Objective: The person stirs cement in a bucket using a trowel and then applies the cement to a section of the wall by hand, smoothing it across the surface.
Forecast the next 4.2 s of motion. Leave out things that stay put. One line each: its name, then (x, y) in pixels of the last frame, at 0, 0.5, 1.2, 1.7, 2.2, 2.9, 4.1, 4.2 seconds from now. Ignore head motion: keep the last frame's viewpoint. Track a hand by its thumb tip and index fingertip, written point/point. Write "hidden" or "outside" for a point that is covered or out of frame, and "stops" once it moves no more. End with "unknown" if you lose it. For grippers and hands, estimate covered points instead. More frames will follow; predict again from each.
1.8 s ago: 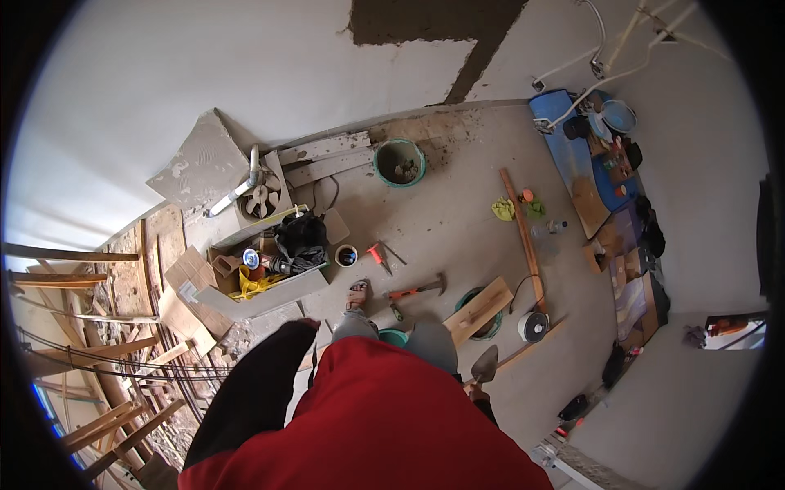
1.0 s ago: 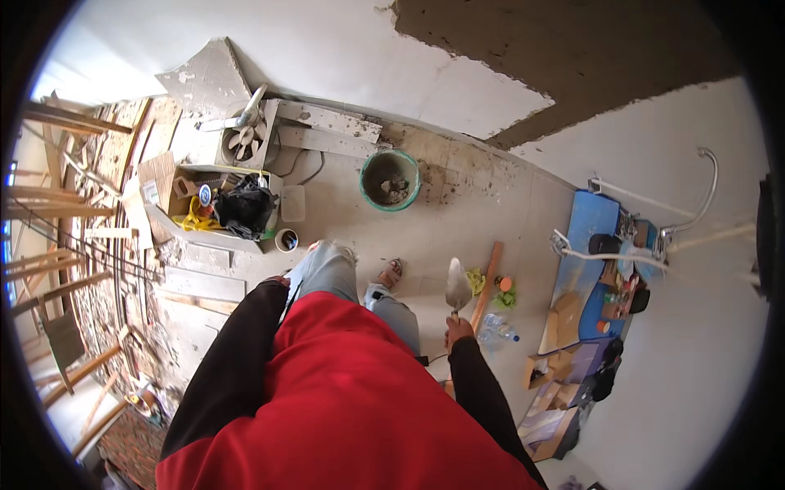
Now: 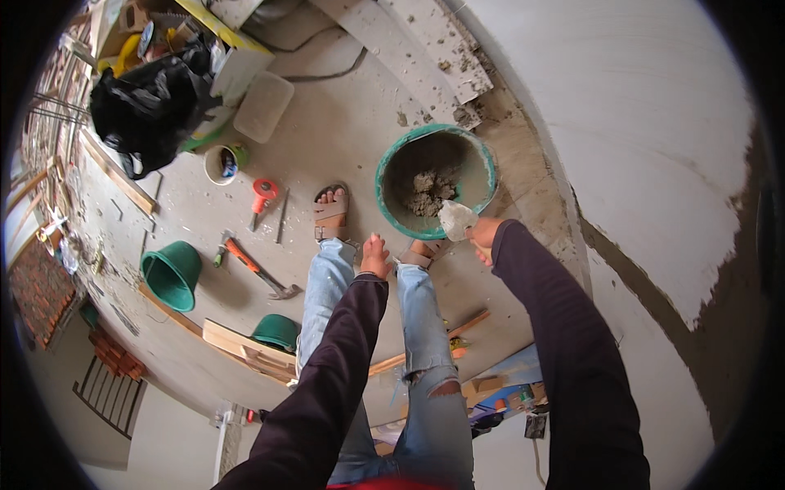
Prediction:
metal trowel with wooden handle: (464, 225) (442, 224) (443, 219) (434, 192) (482, 174) (436, 223) (452, 203) (452, 204)
left hand: (373, 231)/(375, 231) (382, 220)/(404, 215) (381, 211)/(387, 212) (378, 213)/(393, 211) (367, 212)/(388, 216) (375, 209)/(396, 209) (368, 202)/(399, 205) (369, 202)/(399, 205)
right hand: (462, 233)/(469, 245) (454, 229)/(452, 240) (439, 239)/(444, 239) (462, 206)/(451, 204) (493, 214)/(494, 199) (447, 230)/(446, 231) (444, 244)/(448, 235) (442, 243)/(446, 237)

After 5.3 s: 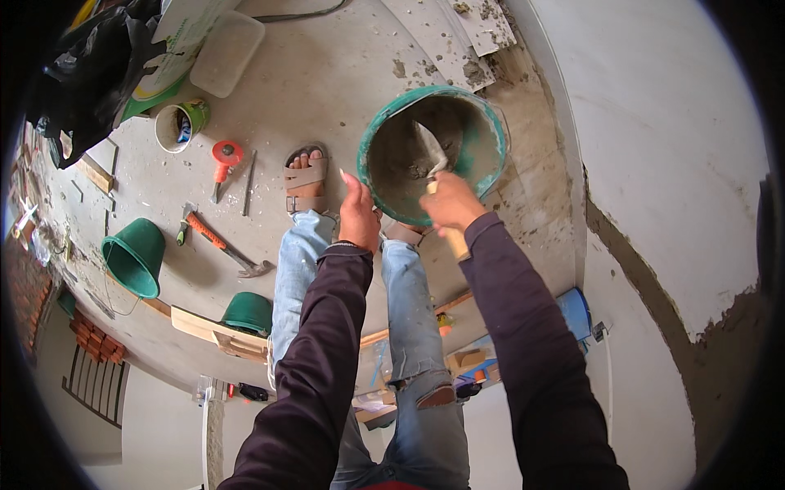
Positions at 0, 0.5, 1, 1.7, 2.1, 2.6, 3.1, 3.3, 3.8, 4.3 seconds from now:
metal trowel with wooden handle: (437, 163) (426, 184) (435, 184) (455, 162) (430, 181) (470, 163) (430, 192) (428, 187) stops
right hand: (427, 200)/(433, 194) (416, 207)/(420, 209) (433, 215)/(436, 209) (445, 191)/(450, 187) (408, 211)/(412, 215) (453, 191)/(456, 193) (424, 194)/(423, 202) (436, 201)/(431, 208) (412, 224)/(417, 229) (421, 208)/(422, 213)

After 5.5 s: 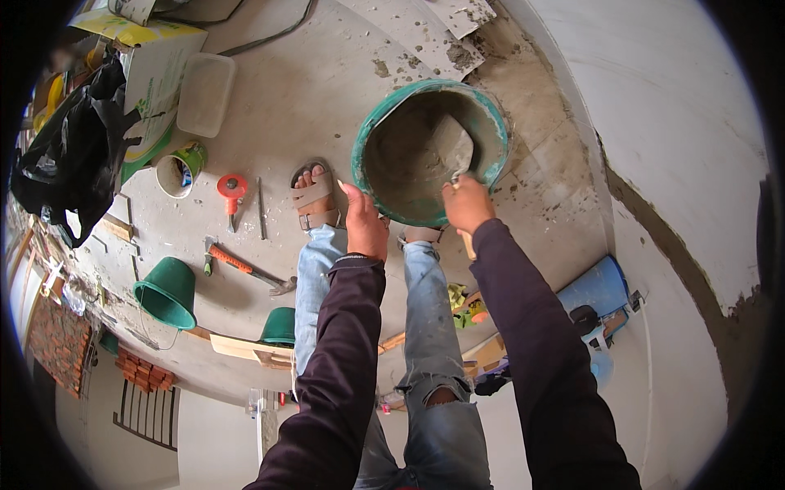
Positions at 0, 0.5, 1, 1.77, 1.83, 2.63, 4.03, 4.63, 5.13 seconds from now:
metal trowel with wooden handle: (455, 160) (432, 165) (434, 175) (442, 179) (436, 180) (434, 179) (424, 167) (447, 153) (425, 182)
left hand: (337, 185)/(378, 198) (334, 186)/(376, 199) (340, 185)/(380, 199) (350, 316)/(310, 295) (352, 317)/(308, 294) (358, 313)/(319, 300) stops
right hand: (444, 192)/(441, 201) (427, 191)/(430, 200) (423, 200)/(428, 201) (440, 214)/(443, 214) (430, 221)/(435, 225) (430, 205)/(438, 211) (426, 200)/(428, 201) (437, 173)/(440, 180) (413, 223)/(416, 218)

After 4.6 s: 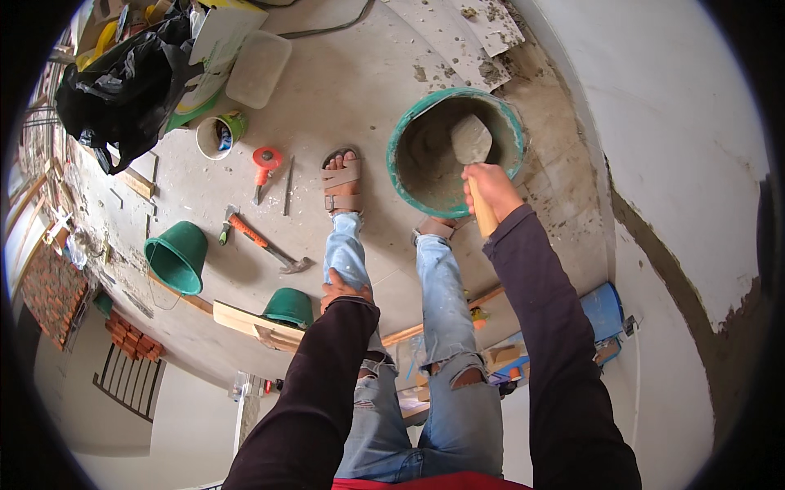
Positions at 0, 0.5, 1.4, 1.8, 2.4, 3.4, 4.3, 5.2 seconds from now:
metal trowel with wooden handle: (472, 153) (447, 180) (438, 178) (444, 178) (446, 186) (475, 159) (486, 145) (445, 143)
right hand: (462, 169)/(463, 177) (431, 216)/(434, 211) (430, 204)/(430, 212) (436, 207)/(440, 220) (444, 192)/(444, 205) (469, 191)/(475, 187) (496, 183)/(496, 180) (438, 174)/(446, 173)

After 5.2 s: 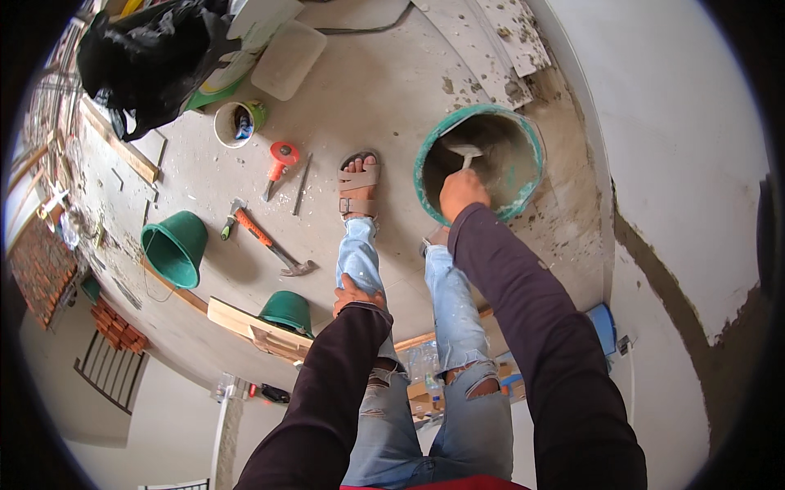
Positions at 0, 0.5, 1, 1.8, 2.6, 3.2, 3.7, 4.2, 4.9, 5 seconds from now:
metal trowel with wooden handle: (467, 156) (518, 161) (479, 197) (463, 196) (460, 192) (531, 294) (560, 290) (580, 314) (627, 454) (627, 455)
green bucket of cement: (478, 165) (478, 165) (478, 165) (478, 165) (477, 167) (510, 170) (456, 164) (482, 186) outside outside
left hand: (378, 296)/(344, 280) (373, 296)/(339, 278) (371, 296)/(335, 277) (372, 294)/(336, 275) (451, 186)/(423, 167) (506, 206)/(490, 170) (417, 211)/(416, 200) (440, 230)/(439, 232) outside outside
right hand: (459, 185)/(466, 185) (500, 201)/(502, 199) (472, 231)/(470, 233) (462, 210)/(462, 216) (463, 227)/(461, 230) (512, 328)/(512, 335) (535, 329)/(536, 339) (557, 360)/(556, 356) (622, 463)/(615, 455) (615, 467)/(609, 459)

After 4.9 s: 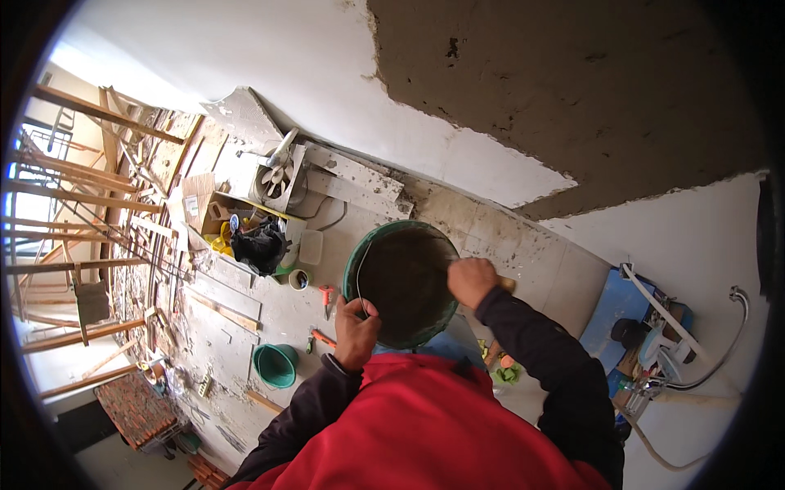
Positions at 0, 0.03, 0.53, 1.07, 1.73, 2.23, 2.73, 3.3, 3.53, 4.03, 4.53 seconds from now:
metal trowel with wooden handle: (449, 267) (442, 266) (452, 266) (436, 234) (468, 276) (493, 262) (574, 118) (490, 257) (485, 264) (521, 211) (534, 198)
green bucket of cement: (402, 284) (405, 284) (408, 281) (386, 265) (437, 287) (441, 279) (425, 291) (456, 271) (459, 270) (428, 282) (437, 280)
left hand: (377, 321)/(373, 318) (377, 321)/(374, 319) (376, 319)/(375, 316) (351, 302)/(354, 298) (410, 324)/(411, 323) (425, 321)/(422, 316) (417, 331)/(416, 327) (443, 311)/(449, 304) (440, 310)/(445, 302) (418, 320)/(413, 313) (426, 317)/(427, 311)
right hand: (456, 274)/(461, 278) (451, 278)/(456, 281) (460, 273)/(465, 275) (468, 257)/(479, 249) (501, 288)/(506, 281) (534, 271)/(540, 261) (593, 144)/(596, 144) (502, 259)/(508, 255) (518, 273)/(523, 265) (572, 221)/(577, 219) (582, 202)/(583, 190)

